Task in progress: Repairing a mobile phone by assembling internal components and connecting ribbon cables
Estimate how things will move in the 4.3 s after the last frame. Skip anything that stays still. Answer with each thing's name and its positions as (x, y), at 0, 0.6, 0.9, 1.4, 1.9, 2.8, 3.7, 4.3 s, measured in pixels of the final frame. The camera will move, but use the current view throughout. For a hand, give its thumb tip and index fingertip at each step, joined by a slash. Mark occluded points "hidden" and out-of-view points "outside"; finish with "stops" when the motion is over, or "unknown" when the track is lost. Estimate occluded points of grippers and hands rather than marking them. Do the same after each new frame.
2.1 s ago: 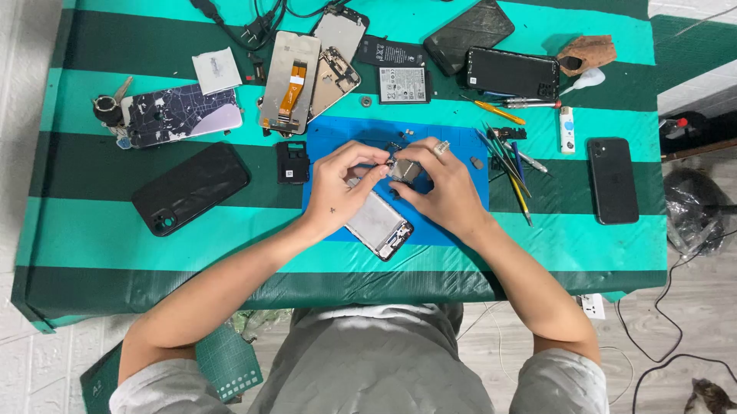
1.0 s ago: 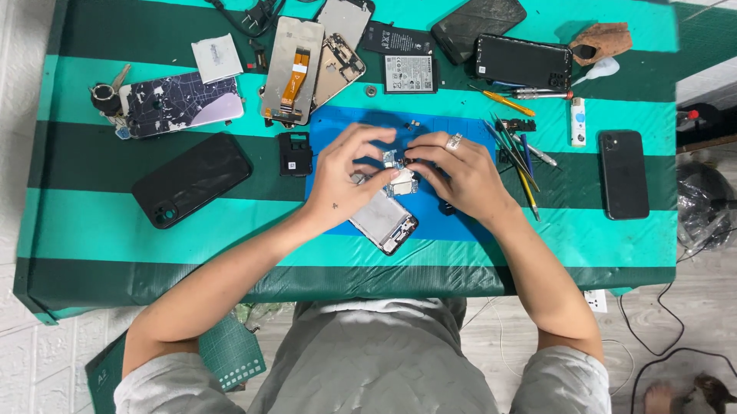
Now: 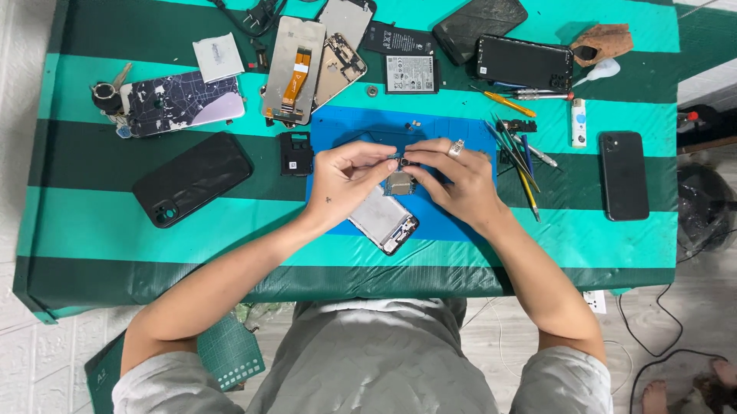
blue phone motherboard: (397, 177) (395, 178) (399, 175) (396, 178) (391, 183) (396, 177) (403, 157) (379, 138)
left hand: (396, 165)/(397, 148) (391, 163)/(399, 152) (393, 161)/(398, 149) (393, 164)/(397, 152) (390, 167)/(398, 157) (396, 165)/(398, 154) (394, 166)/(390, 135) (377, 150)/(372, 132)
right hand: (406, 165)/(402, 157) (406, 168)/(403, 163) (409, 161)/(403, 157) (405, 167)/(403, 164) (404, 173)/(400, 171) (409, 169)/(409, 156) (415, 158)/(417, 131) (430, 143)/(423, 146)

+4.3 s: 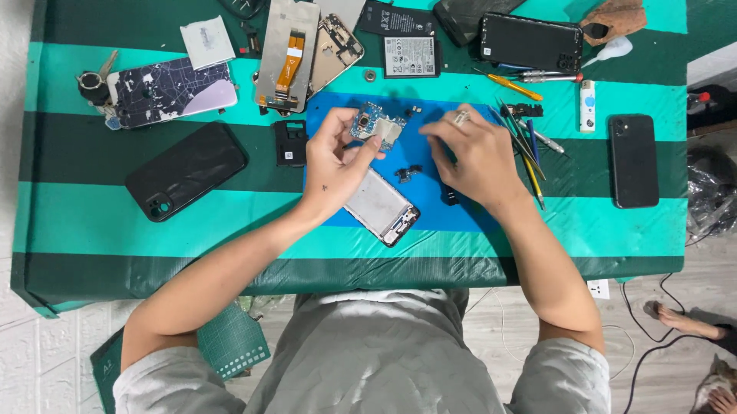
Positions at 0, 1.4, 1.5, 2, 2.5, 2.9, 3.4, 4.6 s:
blue phone motherboard: (377, 127) (377, 131) (376, 131) (378, 132) (390, 135) (396, 143) (391, 141) (388, 160)
tiny front camera module: (409, 113) hidden hidden hidden (425, 123) (422, 137) (422, 136) (412, 149)
left hand: (375, 138)/(369, 120) (375, 145)/(371, 113) (376, 146)/(371, 113) (377, 147)/(372, 117) (385, 146)/(387, 131) (384, 149)/(388, 136) (385, 149)/(380, 130) (391, 156)/(400, 134)
right hand: (431, 131)/(423, 134) (420, 120)/(408, 110) (418, 122)/(408, 112) (423, 120)/(415, 118) (430, 123)/(416, 122) (424, 136)/(423, 122) (423, 135)/(425, 122) (411, 155)/(419, 143)

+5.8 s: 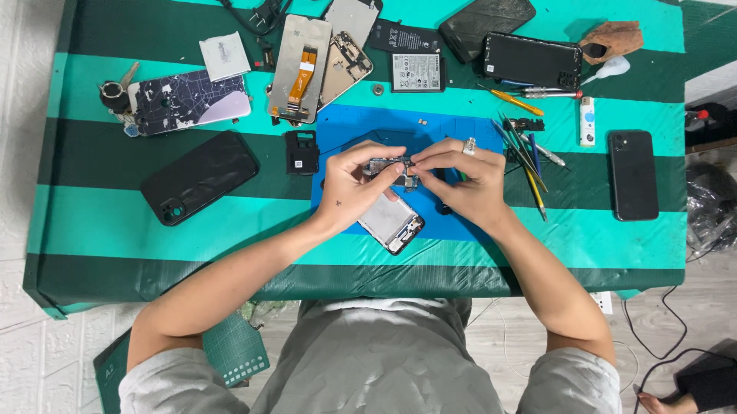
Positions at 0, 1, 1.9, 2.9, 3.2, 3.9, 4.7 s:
left hand: (400, 167)/(406, 149) (399, 163)/(404, 147) (396, 162)/(402, 149) (399, 167)/(403, 165) (400, 168)/(408, 164) (406, 165)/(411, 157) (396, 163)/(404, 148)
right hand: (410, 164)/(412, 170) (411, 162)/(420, 156) (409, 163)/(421, 158) (405, 173)/(415, 159) (411, 167)/(420, 157) (410, 169)/(420, 143) (413, 169)/(421, 140)

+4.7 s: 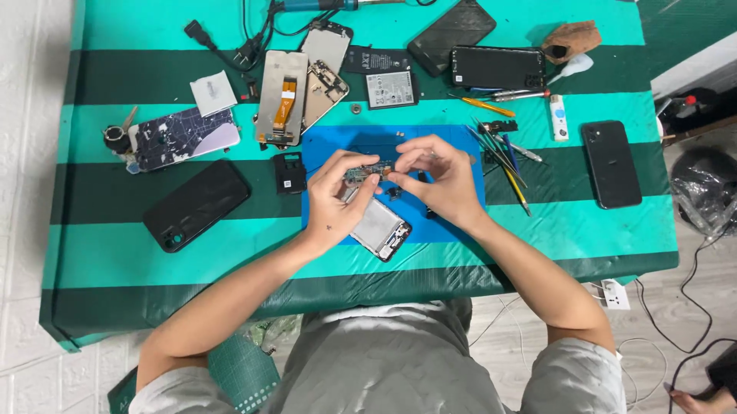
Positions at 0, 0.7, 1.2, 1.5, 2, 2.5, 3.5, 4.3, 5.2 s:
blue phone motherboard: (367, 173) (365, 173) (367, 171) (374, 170) (375, 173) (386, 169) (439, 122) (413, 137) (378, 173)
open phone frame with silver interior: (379, 228) (379, 228) (379, 228) (379, 228) (379, 228) (379, 228) (368, 220) (359, 138) (378, 126)
left hand: (373, 173)/(378, 158) (373, 173)/(375, 154) (374, 173)/(374, 158) (378, 173)/(370, 166) (371, 170)/(380, 183) (366, 173)/(375, 164) (363, 253)/(370, 204) (362, 160)/(348, 120) (355, 154)/(360, 116)
right hand: (392, 177)/(396, 150) (388, 181)/(391, 150) (389, 178)/(395, 147) (392, 172)/(399, 141) (376, 201)/(380, 146) (382, 184)/(383, 146) (421, 132)/(447, 98) (402, 163)/(424, 109) (383, 188)/(380, 157)

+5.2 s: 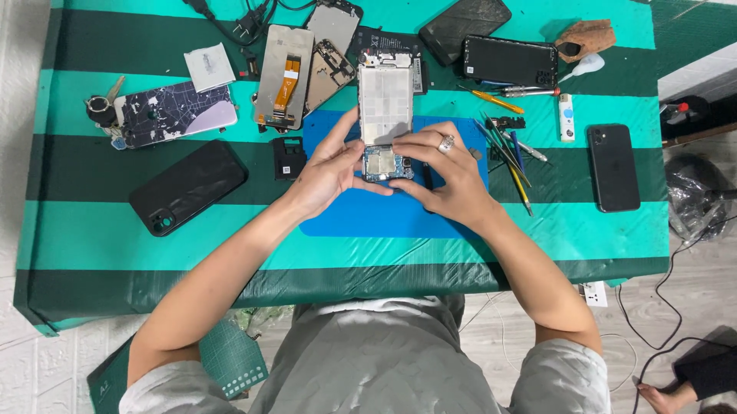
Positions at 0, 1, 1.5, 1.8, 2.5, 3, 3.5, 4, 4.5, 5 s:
left hand: (361, 142)/(369, 101) (371, 155)/(364, 91) (375, 164)/(375, 102) (374, 162)/(376, 109) (380, 169)/(365, 92) (376, 165)/(358, 87) (381, 167)/(357, 91) (378, 168)/(356, 100) (379, 163)/(362, 94) (374, 167)/(370, 99)
right hand: (390, 179)/(390, 146) (414, 149)/(406, 132) (413, 154)/(411, 145) (411, 157)/(412, 151) (415, 145)/(412, 141) (408, 169)/(406, 133) (406, 169)/(400, 138) (406, 173)/(400, 148) (411, 169)/(403, 136) (416, 166)/(405, 132)

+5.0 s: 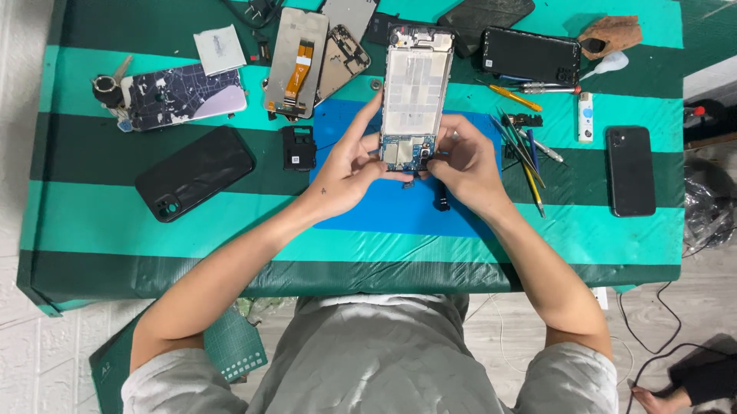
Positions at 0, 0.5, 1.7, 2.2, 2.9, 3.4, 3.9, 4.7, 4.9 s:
blue phone motherboard: (407, 153) (407, 157) (407, 160) (404, 158) (394, 156) (383, 156) (384, 178) (366, 148) (369, 152)
open phone frame with silver interior: (415, 100) (417, 105) (422, 111) (417, 108) (438, 119) (397, 184) (397, 205) (345, 187) (347, 192)
left hand: (387, 162)/(387, 91) (385, 167)/(392, 94) (385, 175)/(394, 97) (387, 168)/(391, 95) (380, 156)/(385, 93) (392, 148)/(402, 134) (397, 166)/(412, 153) (378, 152)/(361, 129) (380, 163)/(359, 124)
right hand: (429, 162)/(420, 127) (421, 163)/(423, 134) (405, 165)/(421, 131) (401, 170)/(420, 124) (515, 122)/(492, 84) (416, 171)/(414, 161) (405, 179)/(416, 189) (424, 185)/(422, 172) (421, 180)/(423, 175)

